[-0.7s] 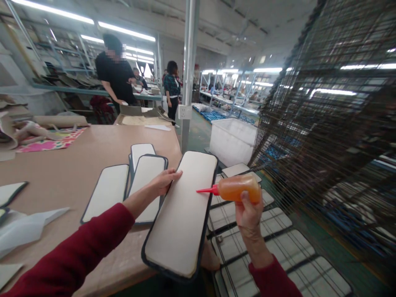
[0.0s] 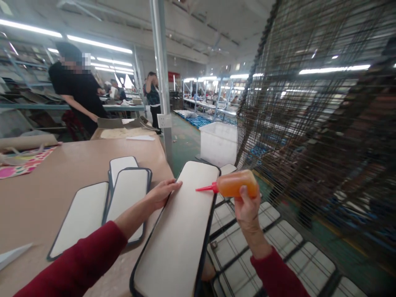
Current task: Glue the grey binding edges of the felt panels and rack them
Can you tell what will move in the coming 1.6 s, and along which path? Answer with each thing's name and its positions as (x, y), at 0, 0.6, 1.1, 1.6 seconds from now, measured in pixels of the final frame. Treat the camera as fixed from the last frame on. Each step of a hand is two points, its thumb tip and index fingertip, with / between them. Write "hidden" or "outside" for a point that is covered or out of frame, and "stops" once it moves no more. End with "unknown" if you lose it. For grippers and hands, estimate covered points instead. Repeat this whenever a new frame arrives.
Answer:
amber glue bottle with red nozzle: (235, 185) (252, 193) (249, 189) (246, 196)
white felt panel with grey binding: (179, 227) (196, 227) (189, 217) (180, 216)
left hand: (185, 184)/(182, 184) (208, 183)/(199, 182) (202, 177)/(195, 175) (193, 176)/(187, 176)
right hand: (241, 187)/(247, 178) (259, 197)/(265, 185) (255, 195)/(267, 186) (252, 200)/(263, 192)

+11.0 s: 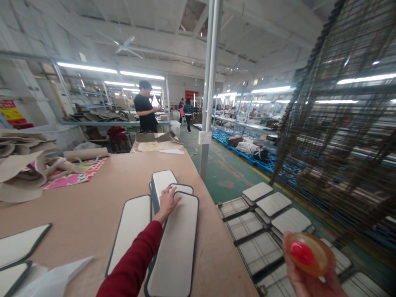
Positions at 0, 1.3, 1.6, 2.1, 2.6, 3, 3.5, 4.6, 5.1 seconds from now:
amber glue bottle with red nozzle: (308, 253) (303, 236) (382, 236) outside outside outside outside outside outside
white felt panel with grey binding: (176, 243) (208, 264) (226, 274) outside outside outside outside (285, 287) (281, 288)
left hand: (179, 200)/(177, 190) (201, 234)/(198, 222) (240, 239)/(236, 244) (331, 280)/(328, 287) (362, 296)/(343, 294) (347, 286)/(336, 290) (330, 271)/(318, 277) (291, 236)/(290, 248) (288, 235)/(284, 242)
right hand: (320, 259)/(294, 241) (326, 236)/(300, 221) outside/(380, 214) outside outside outside outside outside outside

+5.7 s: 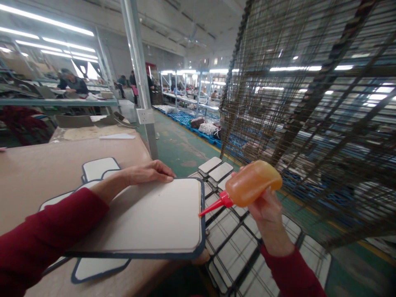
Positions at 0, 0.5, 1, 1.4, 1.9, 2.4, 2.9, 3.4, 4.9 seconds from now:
amber glue bottle with red nozzle: (251, 184) (249, 186) (250, 186) (255, 187) (254, 185) (244, 182) (236, 180) (229, 181) (217, 188)
white felt panel with grey binding: (133, 219) (133, 217) (132, 218) (129, 218) (140, 222) (142, 221) (143, 221) (143, 221) (143, 224)
left hand: (176, 182)/(177, 189) (172, 179)/(174, 185) (169, 177)/(170, 182) (164, 173)/(167, 179) (162, 176)/(165, 176) (158, 180)/(158, 180) (154, 179)/(151, 183) (153, 179)/(151, 183) (155, 170)/(149, 173)
right hand: (267, 186)/(256, 164) (265, 186)/(255, 166) (265, 187)/(256, 168) (267, 190)/(265, 172) (263, 188)/(269, 174) (252, 185)/(259, 171) (242, 182)/(249, 170) (236, 182)/(239, 170) (225, 189)/(226, 175)

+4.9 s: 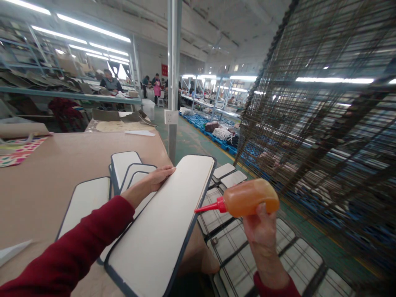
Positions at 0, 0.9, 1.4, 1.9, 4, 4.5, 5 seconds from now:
amber glue bottle with red nozzle: (248, 199) (248, 205) (244, 206) (242, 206) (224, 219) (230, 206) (217, 197)
white felt panel with grey binding: (167, 221) (175, 207) (174, 200) (172, 195) (171, 180) (183, 176) (200, 171)
left hand: (180, 171)/(175, 173) (182, 166)/(181, 168) (178, 162)/(180, 164) (171, 164)/(174, 163) (152, 167)/(156, 163) unknown
right hand: (260, 202)/(258, 188) (261, 208)/(257, 190) (257, 210)/(253, 191) (254, 208)/(253, 189) (227, 224)/(243, 213) (241, 205)/(229, 198) (232, 195)/(221, 190)

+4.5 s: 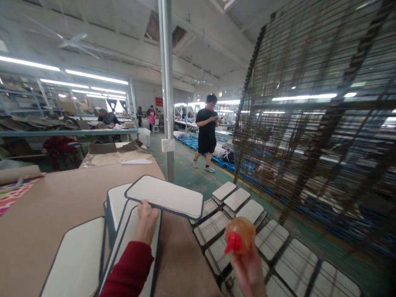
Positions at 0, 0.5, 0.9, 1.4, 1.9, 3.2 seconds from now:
amber glue bottle with red nozzle: (239, 235) (225, 226) (228, 224) (219, 237) (241, 243) (278, 207)
white felt panel with grey binding: (186, 206) (203, 199) (214, 202) (187, 211) hidden (164, 255)
right hand: (250, 232)/(237, 225) (239, 223)/(227, 218) (240, 218)/(228, 214) (231, 230)/(219, 225) (255, 234)/(241, 228) (292, 209)/(285, 198)

